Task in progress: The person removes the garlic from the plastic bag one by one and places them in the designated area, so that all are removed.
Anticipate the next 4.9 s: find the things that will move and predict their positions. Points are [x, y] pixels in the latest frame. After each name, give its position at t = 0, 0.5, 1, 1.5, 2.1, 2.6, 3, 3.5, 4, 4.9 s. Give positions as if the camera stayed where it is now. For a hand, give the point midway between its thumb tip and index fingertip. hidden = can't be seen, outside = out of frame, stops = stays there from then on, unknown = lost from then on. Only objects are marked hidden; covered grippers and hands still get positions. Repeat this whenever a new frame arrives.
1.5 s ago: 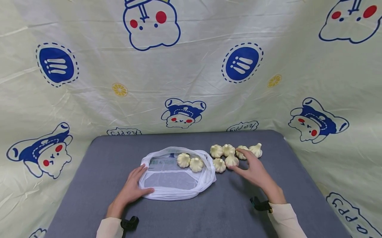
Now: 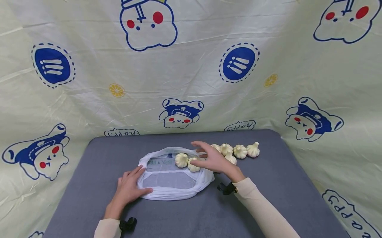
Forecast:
white garlic bulb: [181, 160] [181, 160] [182, 160] [181, 161] [174, 166] [170, 169] [170, 170] [170, 171] [171, 168] [192, 166]
right hand: [198, 151] [194, 154] [190, 157] [186, 160] [181, 162] [175, 166] [176, 167] [178, 169] [180, 167] [203, 165]

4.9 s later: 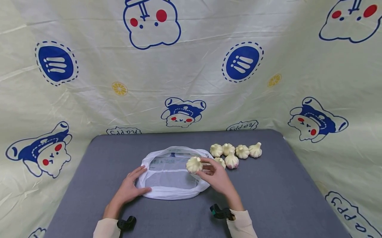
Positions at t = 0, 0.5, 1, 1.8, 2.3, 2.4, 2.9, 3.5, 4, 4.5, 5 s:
white garlic bulb: [194, 165] [216, 160] [231, 158] [245, 160] [247, 162] stops
right hand: [204, 165] [227, 161] [240, 159] [253, 160] [256, 162] [255, 162] [255, 162] [254, 162] [259, 160] [252, 157] [230, 157]

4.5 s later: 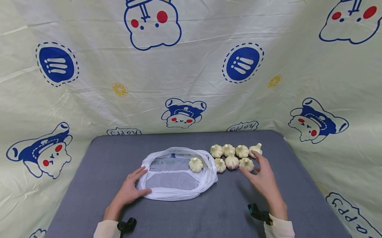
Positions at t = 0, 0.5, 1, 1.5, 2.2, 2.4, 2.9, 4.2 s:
white garlic bulb: [196, 165] [196, 165] [196, 165] [196, 165] [183, 167] stops
right hand: [252, 158] [231, 158] [210, 160] [199, 165] [188, 164] stops

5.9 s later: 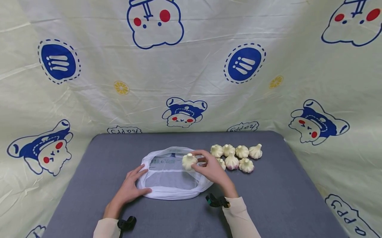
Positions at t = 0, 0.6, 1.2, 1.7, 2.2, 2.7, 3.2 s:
white garlic bulb: [189, 162] [208, 159] [224, 158] [239, 159] [252, 157] [262, 160] [263, 162]
right hand: [198, 159] [217, 157] [234, 156] [249, 157] [261, 156] [270, 158] [272, 160]

